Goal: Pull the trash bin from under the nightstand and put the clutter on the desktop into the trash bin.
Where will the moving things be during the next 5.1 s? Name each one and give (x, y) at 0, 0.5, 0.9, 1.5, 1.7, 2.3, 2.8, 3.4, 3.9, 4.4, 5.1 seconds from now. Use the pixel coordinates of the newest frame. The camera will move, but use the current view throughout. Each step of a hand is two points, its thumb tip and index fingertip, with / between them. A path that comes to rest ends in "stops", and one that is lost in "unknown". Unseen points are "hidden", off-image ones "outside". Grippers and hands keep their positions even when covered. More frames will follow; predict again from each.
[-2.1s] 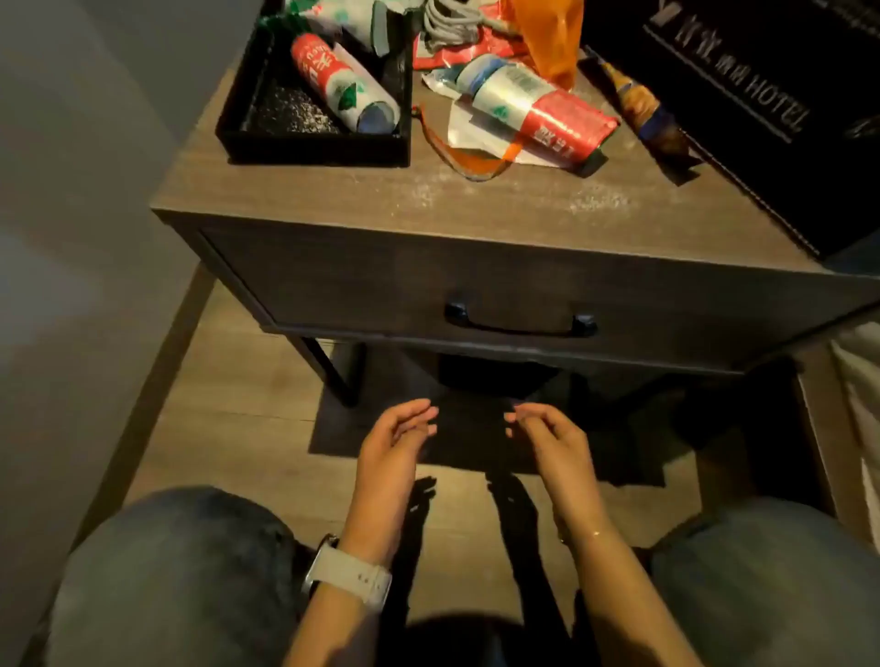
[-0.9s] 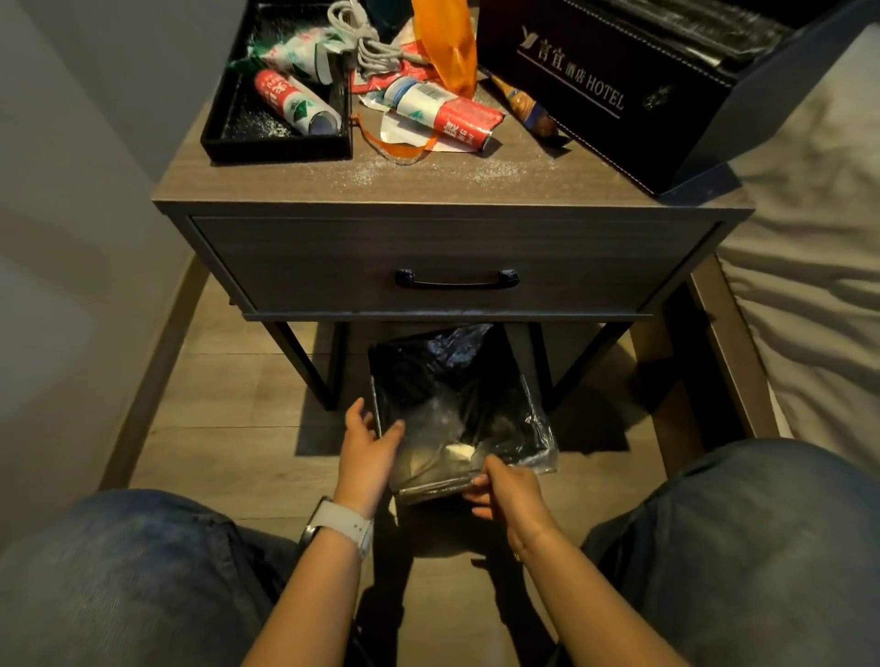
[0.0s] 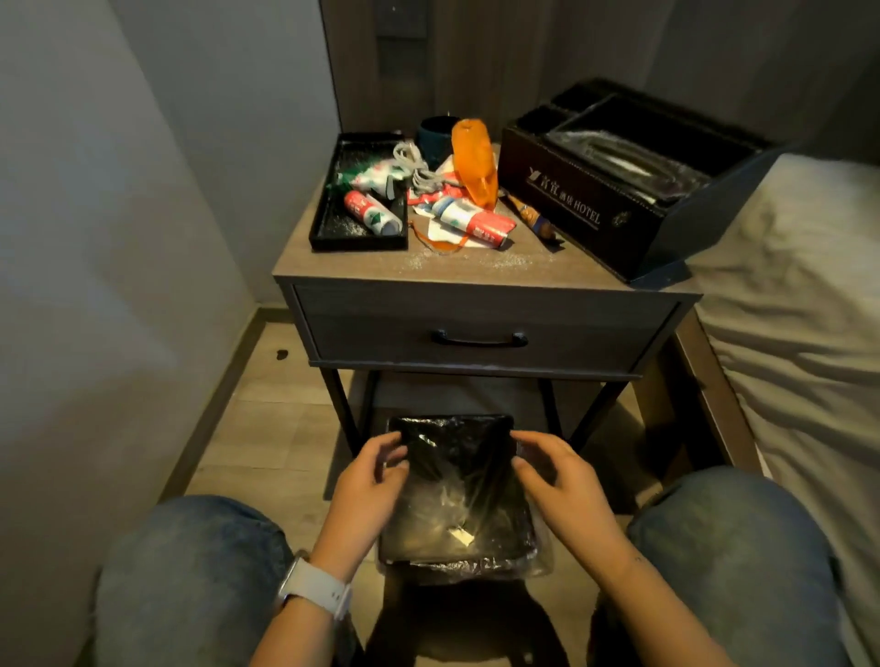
black trash bin with plastic liner: (458, 495) (448, 476) stops
rolled red and white bottle label: (373, 213) (373, 213) (381, 220) (387, 186) (394, 208) (435, 510) (445, 520) stops
rolled red and white bottle label with blue end: (473, 220) (473, 220) (466, 218) (474, 196) (495, 225) (464, 502) (464, 519) stops
green and white bottle label: (371, 177) (371, 177) (371, 177) (371, 177) (371, 177) (371, 177) (371, 177) (383, 173) (361, 143) (381, 176) (429, 421)
orange plastic wrapper: (474, 165) (474, 165) (474, 165) (474, 165) (474, 165) (474, 165) (474, 165) (469, 157) (474, 147) (495, 113) (516, 371)
left hand: (404, 463)/(404, 431) (415, 304)/(419, 265) (368, 210)/(396, 182) (382, 176)/(385, 170) (409, 194)/(407, 191) (444, 474)/(432, 446) (452, 250)/(460, 224) (377, 178)/(384, 162) (348, 112)/(345, 124) (343, 125)/(340, 124) (408, 405)/(405, 402)
right hand: (514, 460)/(508, 429) (531, 292)/(517, 264) (473, 215)/(468, 186) (496, 189)/(487, 175) (523, 225)/(514, 201) (485, 478)/(483, 456) (505, 257)/(498, 236) (453, 173)/(467, 145) (495, 140)/(488, 135) (521, 82)/(514, 77) (548, 375)/(543, 356)

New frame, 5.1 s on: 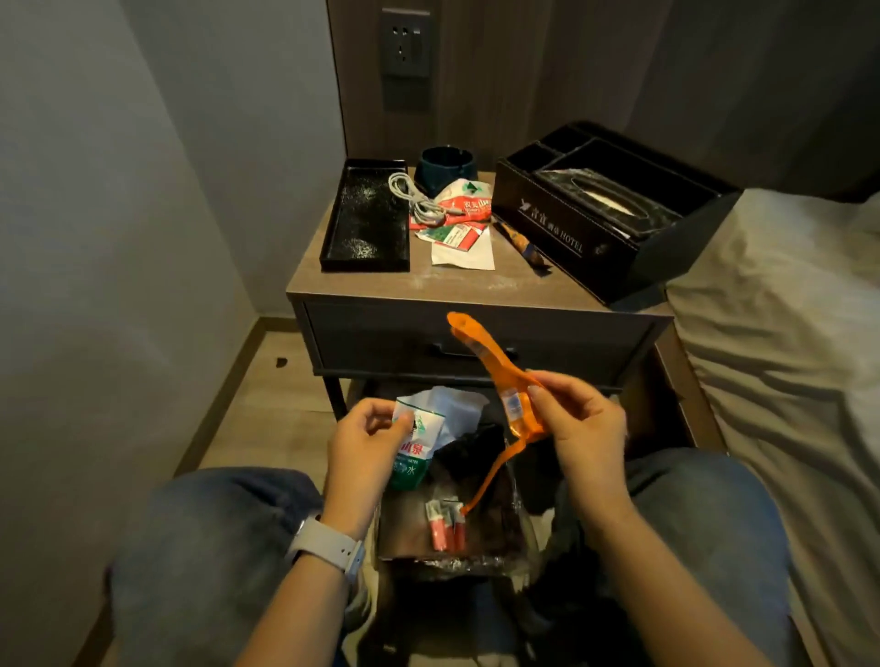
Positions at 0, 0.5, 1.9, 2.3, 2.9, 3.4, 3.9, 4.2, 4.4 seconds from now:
green and white bottle label: (426, 429) (435, 495) hidden hidden hidden hidden hidden (427, 486) (427, 486)
orange plastic wrapper: (506, 385) (463, 466) (468, 485) stops
coiled white cable: (417, 199) (417, 199) (412, 180) (416, 190) (387, 200) (383, 212) stops
flat red and white bottle label: (461, 205) (461, 205) (461, 205) (461, 205) (461, 205) (474, 193) (461, 177) (454, 221) (440, 336)
narrow brown and orange snack wrapper: (523, 245) (523, 245) (509, 225) (508, 232) (507, 228) (517, 227) (525, 227) (524, 270) (515, 352)
left hand: (408, 414)/(406, 412) (426, 485)/(422, 486) (456, 218)/(452, 194) (446, 222)/(441, 203) (382, 234)/(393, 220) (463, 224)/(465, 190) (463, 144)/(454, 162) (436, 217)/(436, 193) (423, 332)/(426, 310)
right hand: (533, 389)/(530, 373) (483, 491)/(476, 480) (517, 250)/(507, 231) (518, 247)/(507, 228) (518, 242)/(509, 222) (524, 240)/(517, 218) (529, 244)/(526, 220) (531, 290)/(525, 263) (525, 377)/(518, 348)

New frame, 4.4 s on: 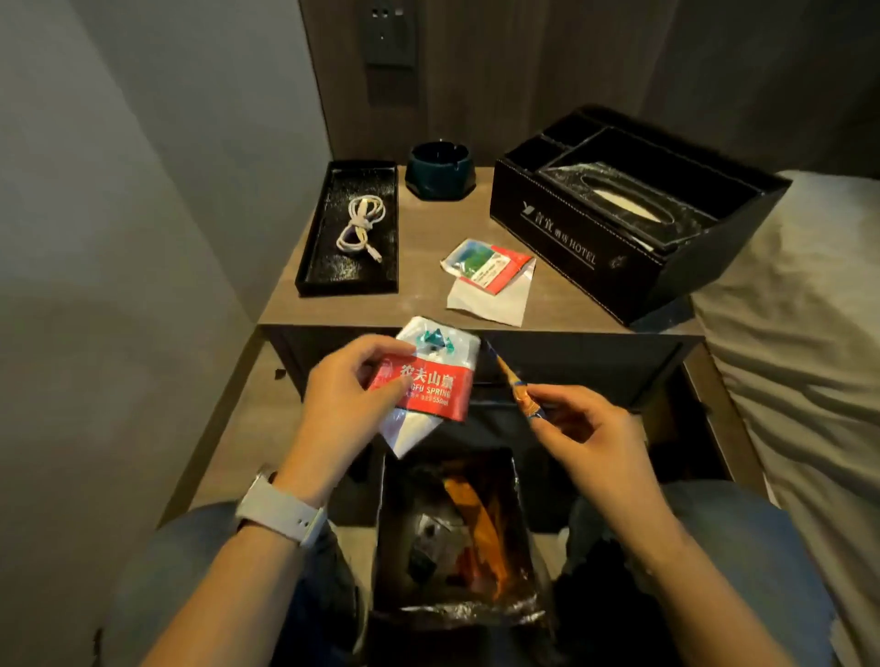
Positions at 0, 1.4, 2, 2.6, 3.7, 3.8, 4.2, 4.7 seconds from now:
black trash bin with plastic liner: (457, 536) (457, 536) (457, 536) (457, 536) (461, 455) (463, 451) (466, 445) (470, 440)
flat red and white bottle label: (429, 380) (441, 535) (441, 535) hidden hidden hidden hidden hidden
torn label piece with white paper: (490, 278) (478, 283) (474, 427) (433, 526) (433, 526) hidden hidden hidden
left hand: (410, 373)/(413, 347) (395, 407)/(398, 385) (377, 452)/(380, 429) (395, 519)/(401, 495) (403, 458)/(409, 452) (405, 455)/(407, 448) (419, 450)/(402, 438) (445, 456)/(423, 450)
right hand: (532, 421)/(523, 386) (480, 271)/(482, 248) (490, 407)/(480, 389) (471, 530)/(471, 498) (507, 461)/(514, 438) (507, 451)/(512, 424) (519, 458)/(525, 442) (504, 456)/(523, 452)

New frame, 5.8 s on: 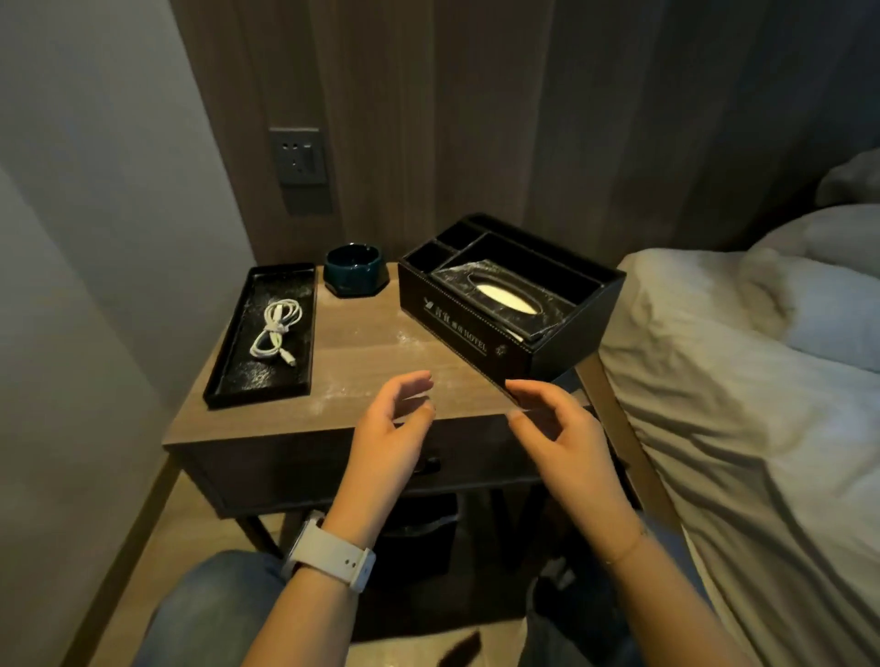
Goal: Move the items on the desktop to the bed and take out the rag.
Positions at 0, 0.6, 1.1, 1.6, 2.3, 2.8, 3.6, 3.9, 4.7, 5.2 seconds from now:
coiled white cable: (276, 330) (276, 330) (276, 330) (276, 330) (276, 330) (276, 330) (276, 330) (276, 330) (272, 323) (250, 315)
black hotel tissue box organizer: (506, 298) (505, 300) (518, 289) (778, 291) outside outside outside stops
black rectangular tray: (265, 336) (265, 336) (265, 336) (265, 336) (265, 336) (265, 336) (265, 336) (265, 336) (262, 334) (250, 327)
left hand: (431, 399)/(438, 371) (497, 295)/(441, 278) (506, 280)/(448, 277) (775, 286)/(667, 270) outside/(870, 362) outside (526, 365)/(533, 339) (347, 372)/(351, 345) (231, 343)/(215, 355) (213, 332)/(203, 337)
right hand: (510, 409)/(505, 377) (564, 279)/(609, 287) (581, 287)/(602, 291) outside outside outside (588, 364)/(584, 331) (398, 363)/(391, 338) (252, 326)/(286, 330) (260, 327)/(271, 328)

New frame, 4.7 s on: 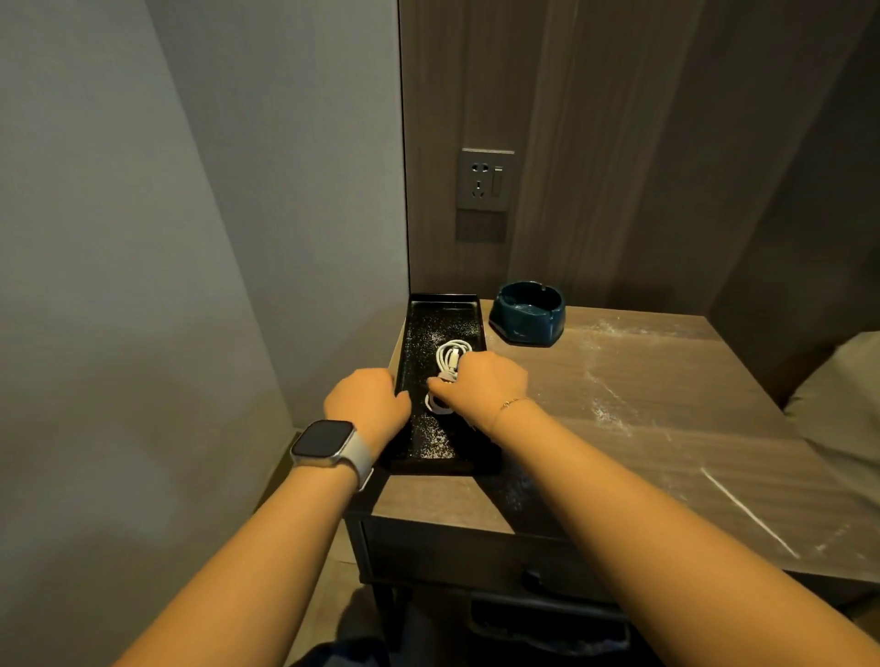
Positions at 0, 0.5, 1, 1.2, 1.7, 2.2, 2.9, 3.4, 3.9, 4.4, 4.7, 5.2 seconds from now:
coiled white cable: (448, 371) (432, 362) (528, 343) (644, 371) outside hidden outside outside stops
black rectangular tray: (440, 385) (438, 381) (461, 352) (576, 395) outside outside outside outside stops
left hand: (403, 389)/(385, 400) (391, 376)/(382, 382) (411, 353)/(409, 330) (511, 383)/(511, 358) outside outside outside outside (827, 410)/(803, 370) (536, 375)/(534, 350) (497, 343)/(495, 321) (491, 341)/(487, 318)
right hand: (432, 374)/(463, 382) (440, 377)/(457, 383) (542, 353)/(543, 360) (671, 389)/(666, 394) outside unknown

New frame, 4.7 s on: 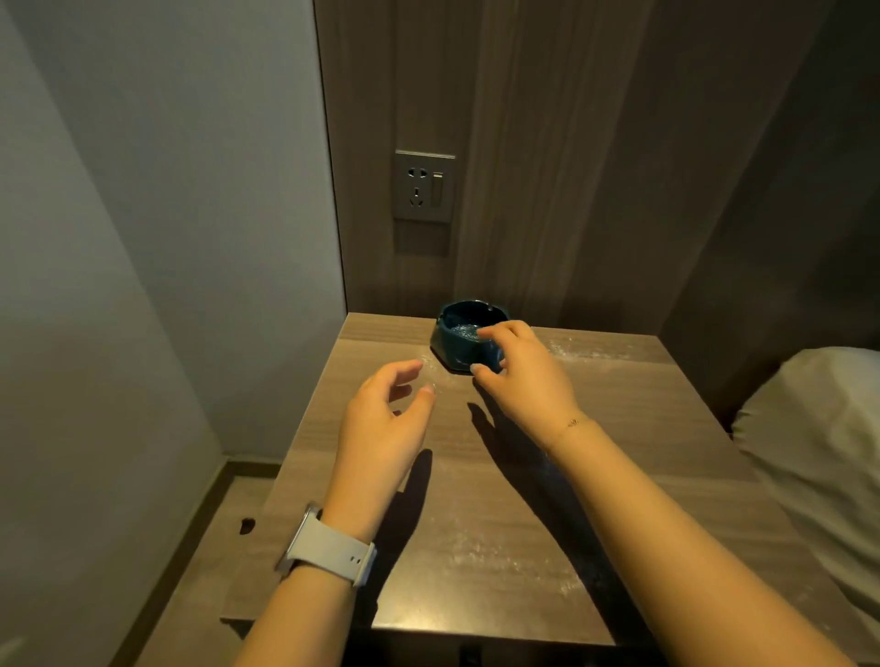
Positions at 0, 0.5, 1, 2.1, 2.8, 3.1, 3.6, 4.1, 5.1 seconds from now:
dark teal ashtray: (470, 336) (473, 348) (738, 453) hidden hidden hidden hidden hidden hidden
nightstand drawer with black handle: (509, 652) (509, 652) (509, 652) (509, 652) (509, 652) (509, 652) (509, 652) (502, 652) outside
left hand: (429, 384)/(427, 357) (421, 382)/(418, 354) (668, 473)/(668, 430) unknown
right hand: (474, 359)/(479, 322) (476, 366)/(481, 346) (789, 539)/(788, 500) unknown

